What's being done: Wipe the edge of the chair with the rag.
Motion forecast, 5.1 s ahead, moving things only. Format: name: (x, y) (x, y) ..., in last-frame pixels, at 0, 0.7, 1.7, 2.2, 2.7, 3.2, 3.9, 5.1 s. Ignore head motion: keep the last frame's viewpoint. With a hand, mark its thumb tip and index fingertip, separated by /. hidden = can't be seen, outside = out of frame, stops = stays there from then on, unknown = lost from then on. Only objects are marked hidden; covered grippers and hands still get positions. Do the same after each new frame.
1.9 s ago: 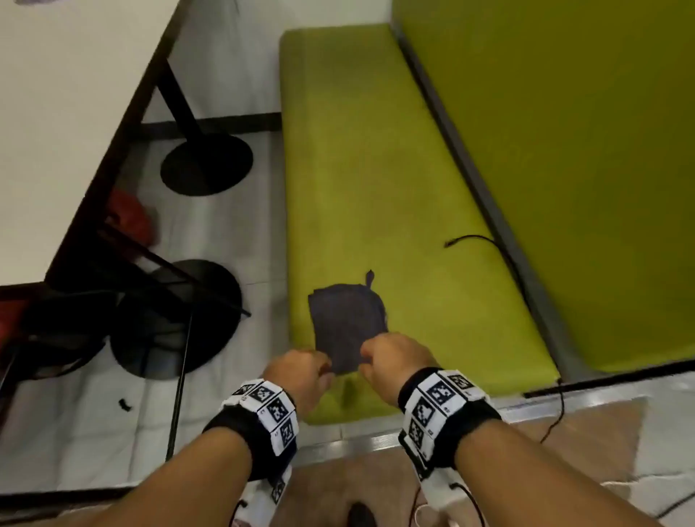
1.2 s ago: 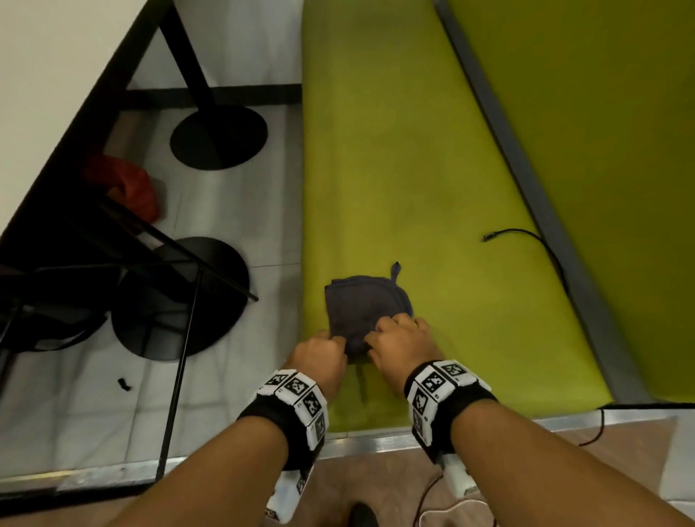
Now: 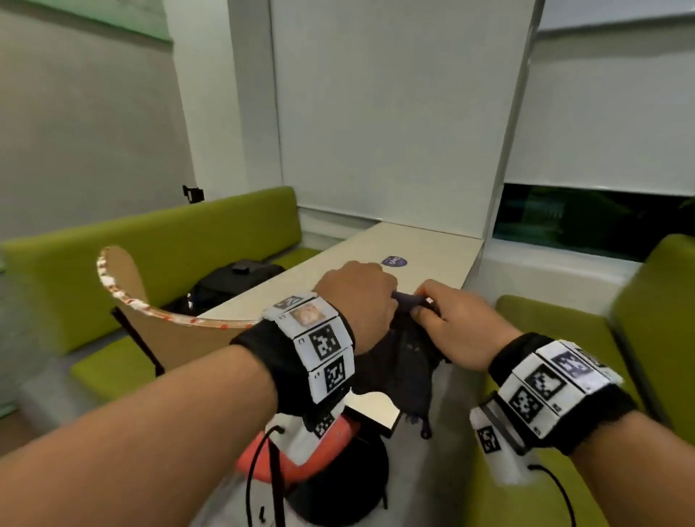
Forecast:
dark grey rag: (404, 353) (364, 367) (332, 356) (330, 346) (316, 342) (306, 342) (296, 337) (269, 343)
left hand: (397, 297)/(390, 294) (333, 327)/(326, 329) (216, 357)/(220, 283) (208, 359)/(213, 288) (188, 348)/(209, 277) (175, 352)/(208, 290) (154, 354)/(195, 292) (170, 350)/(197, 285)
right hand: (412, 306)/(413, 311) (356, 320)/(359, 340) (302, 363)/(299, 338) (313, 363)/(304, 339) (295, 346)/(289, 321) (287, 334)/(282, 326) (277, 324)/(267, 318) (229, 349)/(264, 333)

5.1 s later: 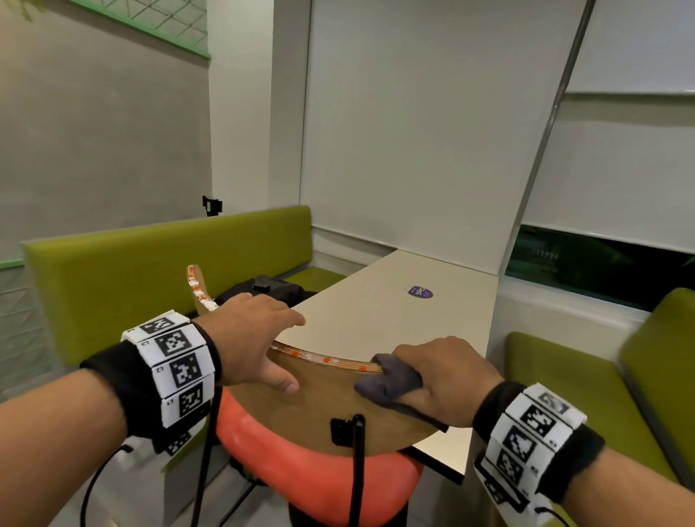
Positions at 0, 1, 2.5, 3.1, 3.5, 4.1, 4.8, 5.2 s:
dark grey rag: (393, 386) (376, 387) (354, 382) (322, 377) (295, 363) (278, 354) (289, 366) (277, 362)
left hand: (305, 389)/(311, 317) (296, 381)/(309, 308) (259, 367)/(279, 316) (231, 350)/(252, 308) (223, 344)/(250, 302) (224, 341)/(239, 316) (226, 343)/(226, 325) (222, 346)/(224, 324)
right hand: (385, 395)/(385, 373) (366, 385)/(372, 368) (328, 399)/(351, 377) (284, 390)/(325, 375) (264, 371)/(299, 360) (248, 358)/(271, 349) (256, 376)/(285, 361) (246, 360)/(278, 356)

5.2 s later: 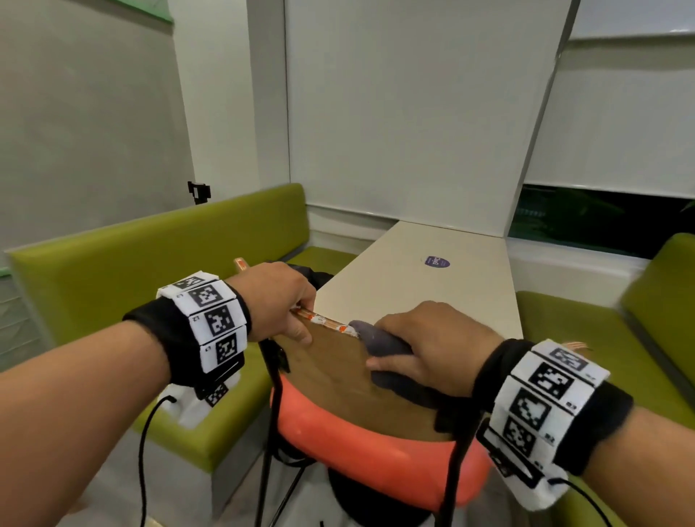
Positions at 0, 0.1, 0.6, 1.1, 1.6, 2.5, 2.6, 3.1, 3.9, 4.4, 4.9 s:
dark grey rag: (391, 359) (387, 354) (365, 344) (335, 339) (330, 344) (315, 327) (319, 327) (291, 315) (276, 306) (291, 302) (272, 299)
left hand: (311, 346)/(302, 322) (312, 344)/(302, 320) (294, 335)/(308, 291) (275, 323)/(286, 289) (274, 326)/(287, 289) (271, 326)/(286, 284) (269, 327)/(286, 285) (262, 321)/(281, 278) (251, 307)/(275, 262) (249, 303)/(273, 258) (247, 304)/(269, 259)
right hand: (360, 361)/(384, 351) (358, 369)/(383, 354) (332, 354)/(358, 337) (308, 342)/(330, 323) (313, 370)/(329, 331) (301, 333)/(313, 320) (313, 342)/(305, 319) (267, 318)/(300, 319) (254, 308)/(277, 312) (266, 304)/(284, 313) (262, 304)/(255, 303)

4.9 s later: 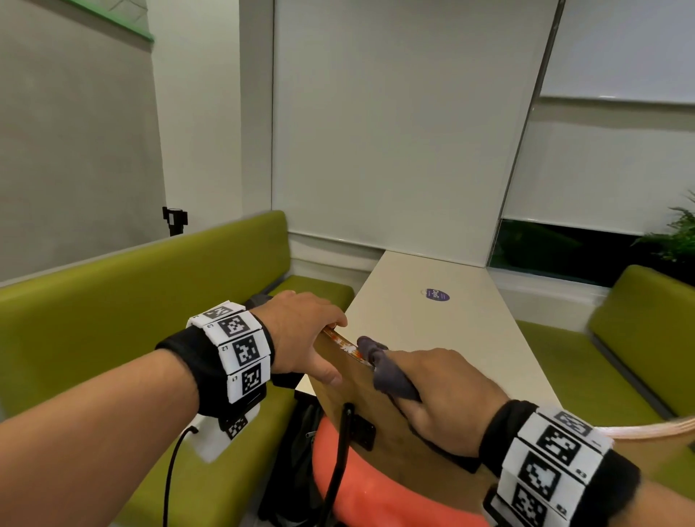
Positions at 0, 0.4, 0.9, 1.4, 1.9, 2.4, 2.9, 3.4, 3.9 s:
dark grey rag: (395, 380) (409, 387) (400, 398) (370, 371) (349, 358) (352, 359) (366, 359) (319, 335) (304, 319)
left hand: (347, 382)/(349, 321) (338, 375)/(344, 321) (337, 373)/(342, 317) (334, 368)/(339, 314) (316, 350)/(331, 314) (315, 349)/(313, 322) (317, 348)/(315, 322) (309, 347)/(315, 324) (278, 352)/(281, 304)
right hand: (382, 386)/(374, 385) (380, 401)/(404, 398) (374, 433)/(377, 382) (349, 383)/(358, 366) (332, 369)/(343, 366) (333, 370)/(357, 372) (351, 366)/(341, 357) (302, 340)/(310, 351) (299, 326)/(297, 325)

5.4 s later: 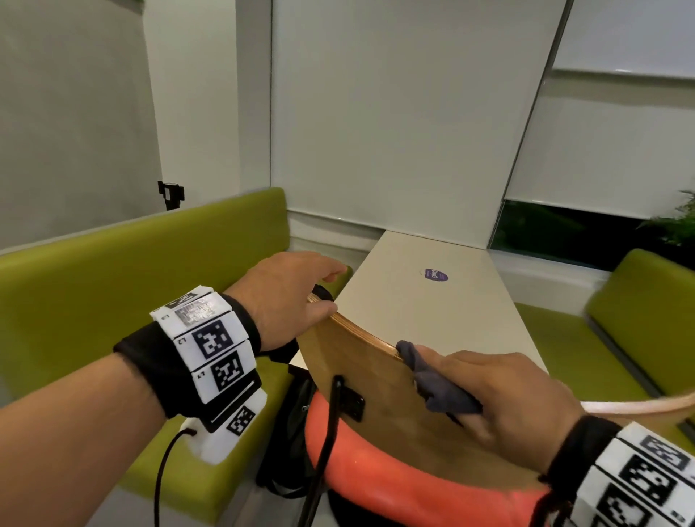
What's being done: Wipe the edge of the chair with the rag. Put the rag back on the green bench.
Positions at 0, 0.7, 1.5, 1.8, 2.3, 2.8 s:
dark grey rag: (438, 386) outside outside outside outside outside
left hand: (339, 302)/(348, 262) (584, 400)/(550, 353) outside outside outside outside
right hand: (428, 397)/(403, 337) outside/(665, 385) outside outside outside outside

